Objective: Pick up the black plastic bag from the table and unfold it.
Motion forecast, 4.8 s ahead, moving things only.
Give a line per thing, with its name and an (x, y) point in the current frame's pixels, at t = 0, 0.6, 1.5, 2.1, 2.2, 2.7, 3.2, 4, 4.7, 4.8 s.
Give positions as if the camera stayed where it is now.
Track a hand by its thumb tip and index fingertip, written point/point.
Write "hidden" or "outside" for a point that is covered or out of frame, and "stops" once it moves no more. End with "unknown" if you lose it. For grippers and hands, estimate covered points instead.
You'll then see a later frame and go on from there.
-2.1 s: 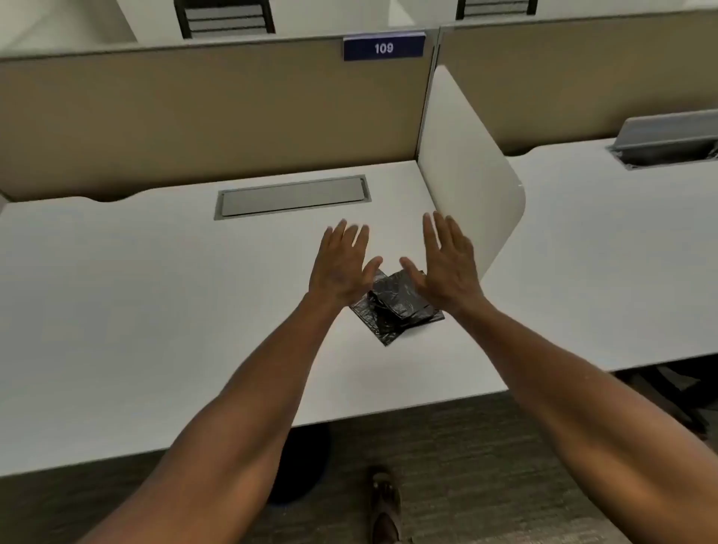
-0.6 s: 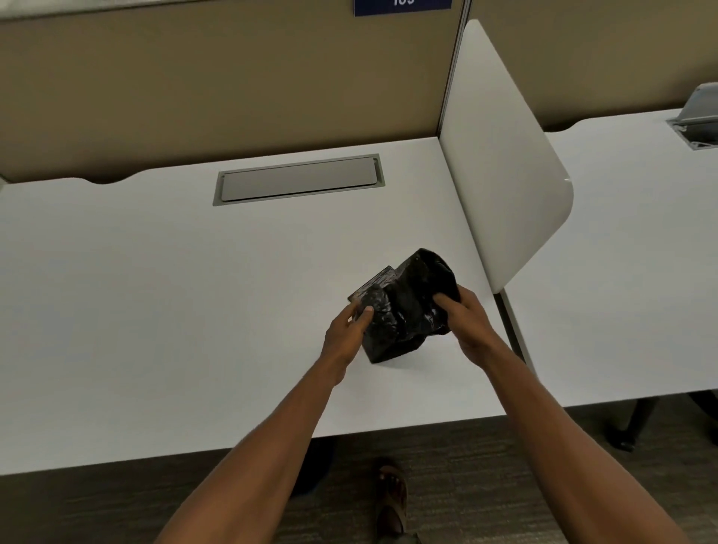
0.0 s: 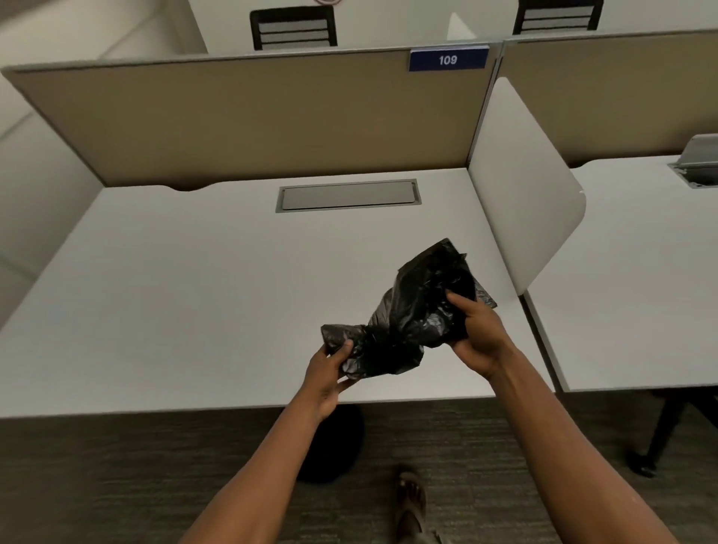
black plastic bag: (409, 314) (307, 452) outside outside outside outside outside outside outside outside
left hand: (352, 344)/(352, 339) (179, 468)/(213, 458) outside/(291, 514) (220, 497)/(240, 494) (207, 474)/(223, 470) (274, 507)/(249, 462) (280, 507)/(263, 497) (298, 535)/(265, 444) (221, 539)/(235, 532) (220, 522)/(232, 511)
right hand: (443, 295)/(433, 284) (427, 388)/(412, 371) (300, 494)/(293, 485) (353, 531)/(347, 508) (364, 532)/(355, 521) outside outside/(357, 534) outside/(339, 462) (380, 471)/(362, 474) (363, 462)/(348, 469)

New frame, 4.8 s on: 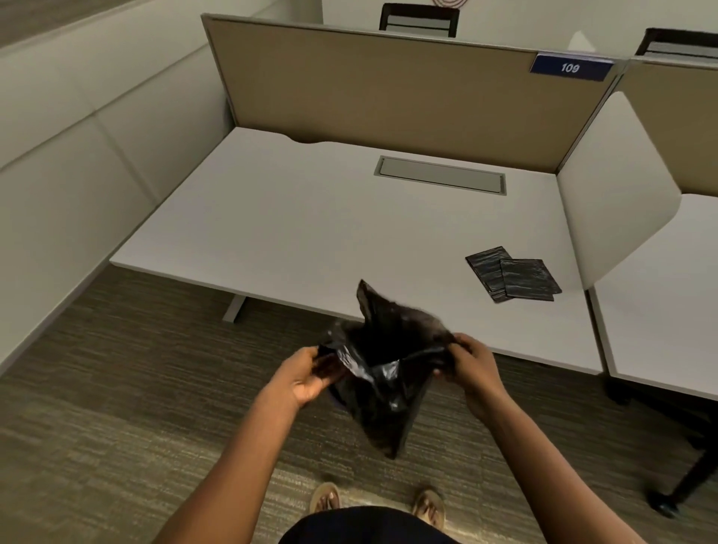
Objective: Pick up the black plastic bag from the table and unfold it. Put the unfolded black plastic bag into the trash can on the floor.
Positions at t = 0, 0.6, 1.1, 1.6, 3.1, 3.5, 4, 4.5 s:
black plastic bag: (388, 368) (383, 388) (406, 387) (397, 404) (348, 421) (353, 420) (350, 406) (356, 367)
left hand: (332, 354)/(344, 348) (334, 344)/(337, 362) (329, 344)/(337, 352) (321, 343)/(331, 356) (295, 380)/(299, 376) (282, 358)/(296, 366) (291, 349)/(306, 354) (295, 339)/(310, 351)
right hand: (444, 346)/(433, 346) (460, 374)/(455, 385) (473, 365)/(466, 387) (487, 389)/(491, 377) (406, 392)/(398, 388) (413, 371)/(410, 369) (412, 362)/(404, 365) (399, 357)/(394, 359)

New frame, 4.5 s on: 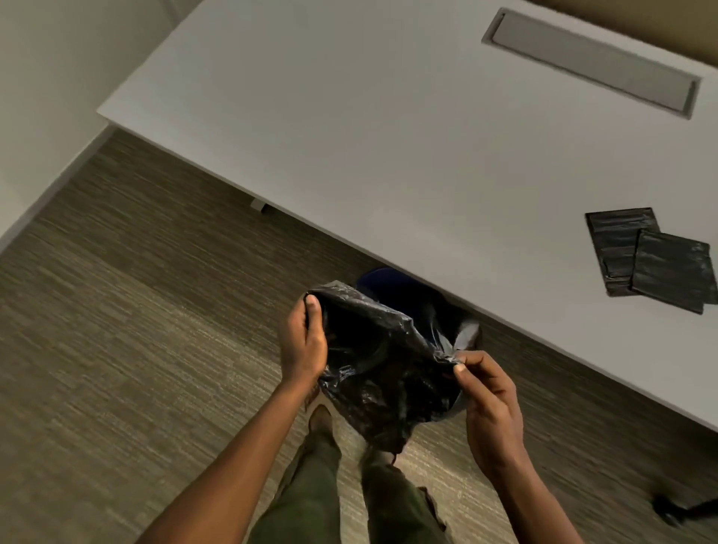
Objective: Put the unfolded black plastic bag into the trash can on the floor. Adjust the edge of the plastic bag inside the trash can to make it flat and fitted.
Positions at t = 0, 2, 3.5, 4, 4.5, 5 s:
black plastic bag: (387, 363) (399, 299) (392, 305) stops
left hand: (309, 296)/(328, 316) (360, 272)/(361, 272) (352, 338)/(362, 330) (348, 353)/(355, 346) (352, 353)/(357, 347) (352, 318)/(349, 309)
right hand: (455, 371)/(447, 371) (428, 281)/(425, 266) (433, 351)/(433, 339) (425, 351)/(426, 349) (416, 361)/(418, 348) (437, 330)/(440, 327)

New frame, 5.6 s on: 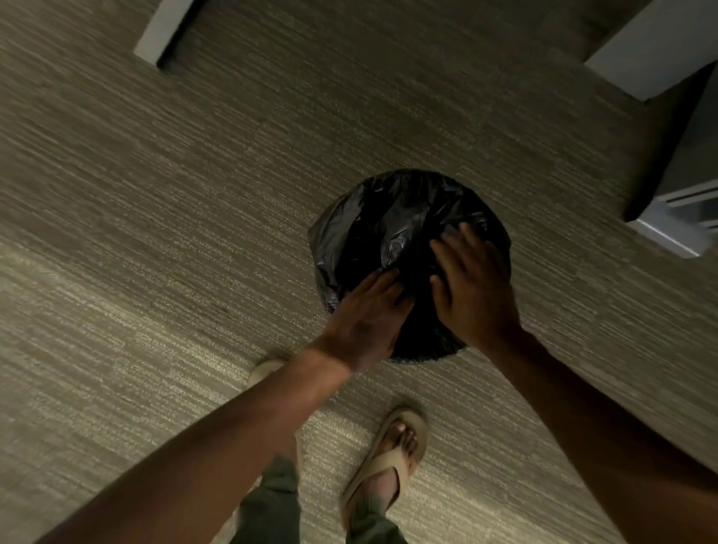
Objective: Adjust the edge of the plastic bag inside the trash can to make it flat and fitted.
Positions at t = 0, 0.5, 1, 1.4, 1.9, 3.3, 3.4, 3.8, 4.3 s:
black plastic bag: (409, 262) (412, 263) (413, 263) (412, 263) (410, 264) (139, 107) (134, 103) stops
round blue trash can: (411, 265) (411, 265) (411, 265) (411, 265) (409, 265) (144, 110) stops
left hand: (397, 318)/(416, 288) (386, 295)/(386, 279) (414, 252)/(422, 228) (374, 305)/(371, 278) (329, 298)/(319, 283) (77, 162)/(81, 160) (49, 146)/(48, 157) (112, 163)/(65, 128) outside
right hand: (435, 275)/(438, 238) (417, 295)/(431, 279) (404, 305)/(413, 292) (444, 274)/(457, 246) (483, 317)/(481, 304) (243, 129)/(246, 138) (243, 119)/(271, 118) (195, 137)/(232, 79) (38, 121)/outside

